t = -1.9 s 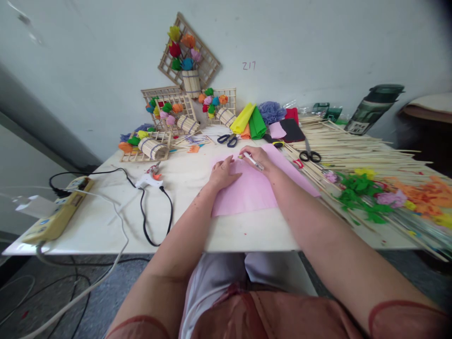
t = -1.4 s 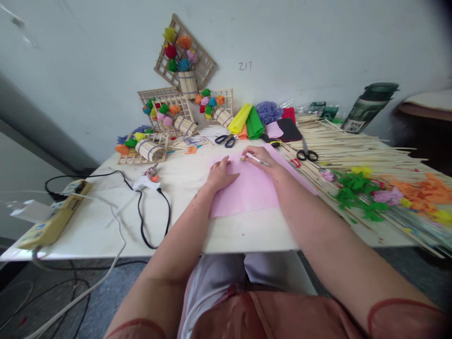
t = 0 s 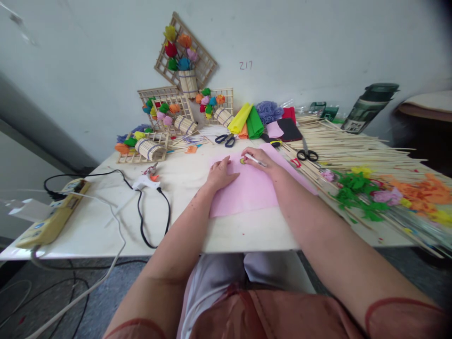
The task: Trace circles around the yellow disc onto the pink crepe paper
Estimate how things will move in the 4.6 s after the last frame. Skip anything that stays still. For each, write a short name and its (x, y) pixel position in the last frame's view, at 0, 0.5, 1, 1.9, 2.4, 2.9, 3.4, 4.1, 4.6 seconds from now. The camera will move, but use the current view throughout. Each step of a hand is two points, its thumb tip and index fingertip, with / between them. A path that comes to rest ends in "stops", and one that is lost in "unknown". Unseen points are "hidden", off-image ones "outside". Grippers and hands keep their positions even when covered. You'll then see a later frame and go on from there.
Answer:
white pen: (256, 161) (256, 160) (255, 160) (255, 159) (255, 159) (257, 143) (253, 145) (251, 143) (249, 143)
left hand: (238, 174)/(231, 157) (239, 173)/(237, 167) (249, 167)/(245, 163) stops
right hand: (245, 161)/(242, 157) (245, 161)/(241, 157) (245, 161)/(242, 157) (244, 161)/(243, 155) (244, 161)/(242, 156) (243, 150)/(242, 153) (241, 158)/(238, 158) stops

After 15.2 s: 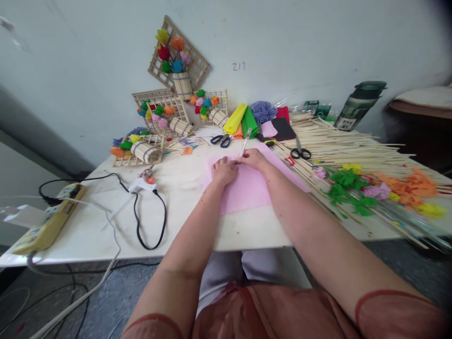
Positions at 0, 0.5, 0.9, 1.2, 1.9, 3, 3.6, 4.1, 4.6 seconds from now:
small yellow disc: (238, 160) (238, 160) (238, 160) (238, 160) (236, 160) (235, 163) (235, 161) (230, 160) (225, 159)
white pen: (245, 142) (244, 143) (244, 141) (247, 141) (249, 162) (248, 156) (245, 164) (238, 167) (247, 152)
left hand: (237, 167)/(236, 162) (237, 167)/(235, 161) (237, 167)/(236, 162) (237, 168)/(233, 158) (237, 169)/(229, 156) (219, 154)/(224, 164) (212, 154)/(216, 160) (225, 157)/(225, 158) (227, 158)/(221, 153)
right hand: (235, 160)/(237, 159) (235, 160)/(237, 159) (236, 159)/(238, 159) (236, 158)/(238, 158) (238, 161)/(234, 159) (235, 156)/(232, 154) (237, 161)/(232, 159) (228, 161)/(222, 160) (233, 150)/(232, 149)

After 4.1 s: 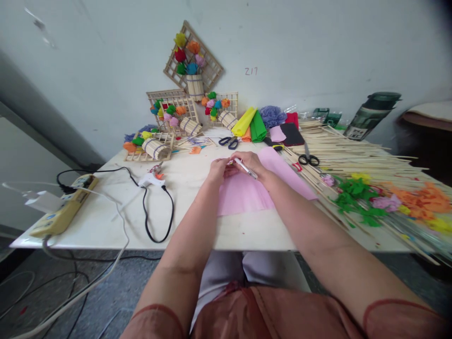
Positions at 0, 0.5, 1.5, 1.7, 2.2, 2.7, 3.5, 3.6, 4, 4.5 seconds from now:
small yellow disc: (238, 162) (233, 160) (235, 163) (234, 162) (215, 149) (217, 169) (215, 173) (216, 173) (217, 169) (228, 161)
white pen: (246, 169) (255, 155) (252, 160) (251, 159) (251, 161) (245, 168) (238, 162) (230, 166) (232, 170) (234, 172)
left hand: (233, 158)/(233, 159) (235, 160)/(230, 154) (240, 163)/(237, 166) (240, 164)/(235, 168) (219, 151)/(218, 155) (220, 171)/(216, 175) (218, 175)/(215, 179) (218, 175)/(214, 179) (219, 172)/(217, 178) (229, 161)/(226, 166)
right hand: (235, 162)/(230, 161) (242, 152)/(240, 151) (238, 159)/(235, 153) (237, 159)/(234, 154) (244, 158)/(241, 153) (239, 163)/(236, 158) (229, 159)/(226, 155) (219, 164)/(216, 160) (230, 162)/(224, 160) (248, 149)/(242, 146)

